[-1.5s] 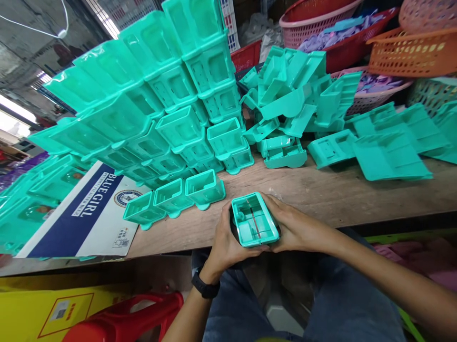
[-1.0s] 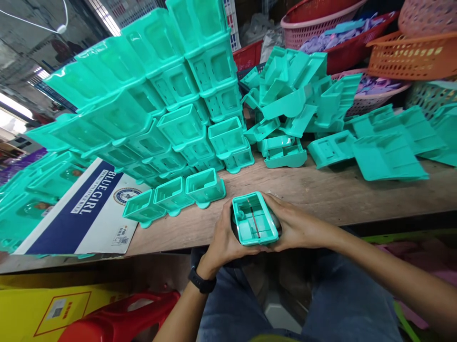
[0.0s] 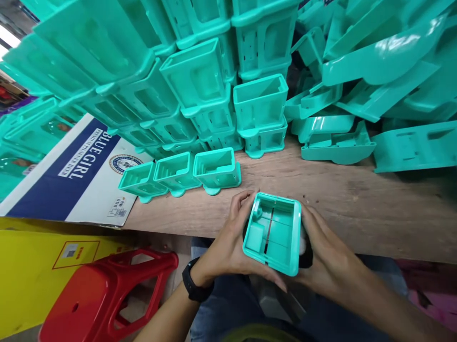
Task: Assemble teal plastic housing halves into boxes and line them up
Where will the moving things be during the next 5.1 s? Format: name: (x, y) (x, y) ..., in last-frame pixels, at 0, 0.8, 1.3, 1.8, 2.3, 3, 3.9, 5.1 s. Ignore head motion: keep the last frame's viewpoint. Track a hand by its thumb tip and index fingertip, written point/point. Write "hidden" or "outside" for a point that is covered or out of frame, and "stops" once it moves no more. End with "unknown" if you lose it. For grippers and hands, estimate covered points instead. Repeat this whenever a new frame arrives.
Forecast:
teal plastic housing box: (273, 233) (271, 243) (272, 242) (281, 230) (278, 230) (278, 235) (274, 233) (276, 231)
small clear plastic bag with white tip: hidden hidden hidden (355, 235) (355, 235) (355, 235) (327, 233) (320, 180)
left hand: (287, 296)/(264, 194) (288, 278)/(253, 218) (291, 282)/(256, 217) (281, 259)/(262, 207) (284, 254)/(257, 207) (276, 275)/(260, 209) (279, 277)/(259, 208) (282, 267)/(265, 207)
right hand: (275, 258)/(289, 198) (292, 270)/(298, 213) (289, 270)/(298, 213) (284, 248)/(303, 217) (274, 242)/(299, 214) (279, 255)/(277, 226) (313, 265)/(276, 246) (271, 260)/(265, 224)

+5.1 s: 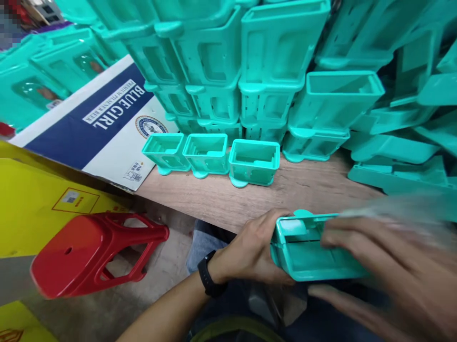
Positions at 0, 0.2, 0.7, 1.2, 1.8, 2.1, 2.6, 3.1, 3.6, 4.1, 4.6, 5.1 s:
teal plastic housing box: (314, 247) (295, 252) (291, 242) (317, 255) (321, 258) (319, 249) (312, 251) (326, 250) (313, 249) (315, 260) (323, 266) (325, 274)
small clear plastic bag with white tip: (400, 211) (309, 202) (309, 202) hidden hidden hidden hidden hidden hidden hidden hidden hidden
left hand: (308, 284)/(302, 218) (307, 283)/(297, 210) (292, 266)/(287, 222) (327, 305)/(294, 217) (327, 295)/(304, 223) (324, 291)/(315, 217) (325, 288)/(315, 223) (330, 289)/(316, 222) (325, 284)/(305, 225) (328, 319)/(273, 229) (328, 308)/(307, 233) (350, 326)/(306, 231)
right hand: (308, 277)/(302, 237) (279, 282)/(274, 209) (269, 253)/(274, 214) (325, 263)/(318, 213) (387, 240)/(314, 202) (396, 229)/(307, 198) (373, 222)/(300, 207) (426, 230)/(309, 208) (386, 220)/(297, 214) (438, 248)/(309, 212) outside/(330, 206) outside/(321, 216)

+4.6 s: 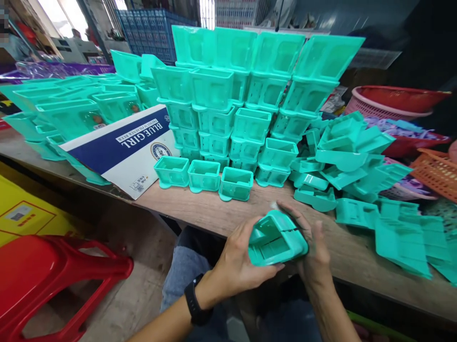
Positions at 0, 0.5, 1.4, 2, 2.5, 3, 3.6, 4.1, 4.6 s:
teal plastic housing box: (277, 238) (277, 240) (279, 244) (276, 245) (282, 242) (272, 244) stops
left hand: (281, 266)/(268, 218) (290, 268)/(268, 218) (295, 271)/(269, 225) (300, 271)/(272, 221) (282, 259)/(276, 218) (268, 263)/(268, 218) (271, 261)/(270, 227) (268, 265)/(271, 230) (271, 270)/(253, 215)
right hand: (321, 218)/(280, 206) (318, 223)/(275, 210) (310, 227)/(276, 214) (300, 222)/(274, 223) (305, 226)/(272, 221) (302, 231)/(271, 227) (299, 225)/(267, 225) (296, 229)/(268, 228) (303, 228)/(275, 220)

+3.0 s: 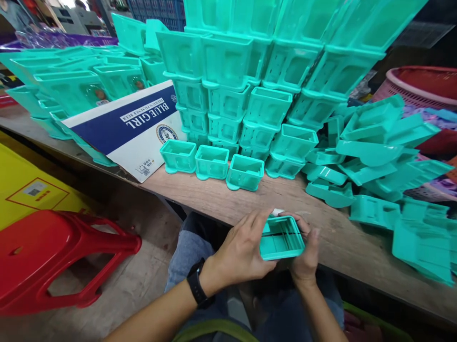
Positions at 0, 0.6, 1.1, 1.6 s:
left hand: (275, 256)/(279, 211) (279, 254)/(280, 219) (275, 257)/(281, 223) (278, 263)/(262, 206)

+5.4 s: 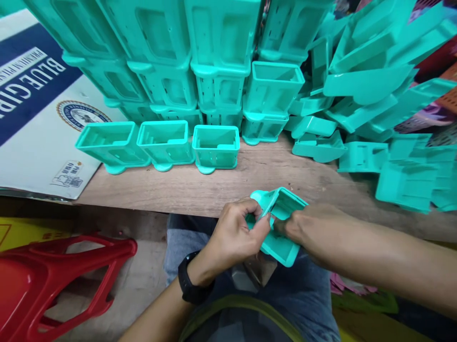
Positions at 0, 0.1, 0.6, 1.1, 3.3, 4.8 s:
teal plastic housing box: (280, 224) (280, 224) (282, 220) (282, 223) (278, 230) (286, 234)
left hand: (271, 216)/(256, 228) (269, 216)/(254, 227) (276, 212)/(251, 219) (268, 204)/(264, 213) (265, 215)/(263, 221) (272, 218)/(275, 232)
right hand: (320, 239)/(300, 249) (314, 239)/(297, 247) (295, 232)/(287, 236) (309, 233)/(291, 237) (298, 242)/(290, 253) (299, 246)/(289, 250)

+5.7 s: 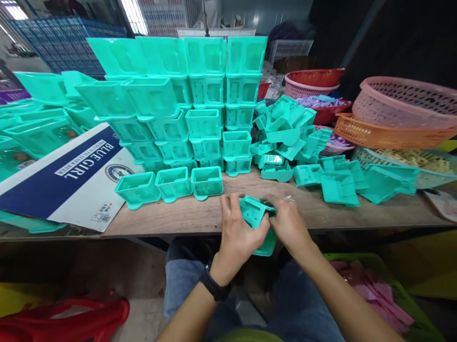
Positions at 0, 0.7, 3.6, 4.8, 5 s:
teal plastic housing box: (258, 224) (252, 221) (261, 243) stops
left hand: (262, 215)/(247, 198) (253, 201)/(249, 205) (260, 223)/(249, 213) (257, 223)/(249, 215) (262, 228)/(246, 212)
right hand: (273, 214)/(260, 201) (274, 236)/(253, 225) (280, 265)/(258, 258) unknown

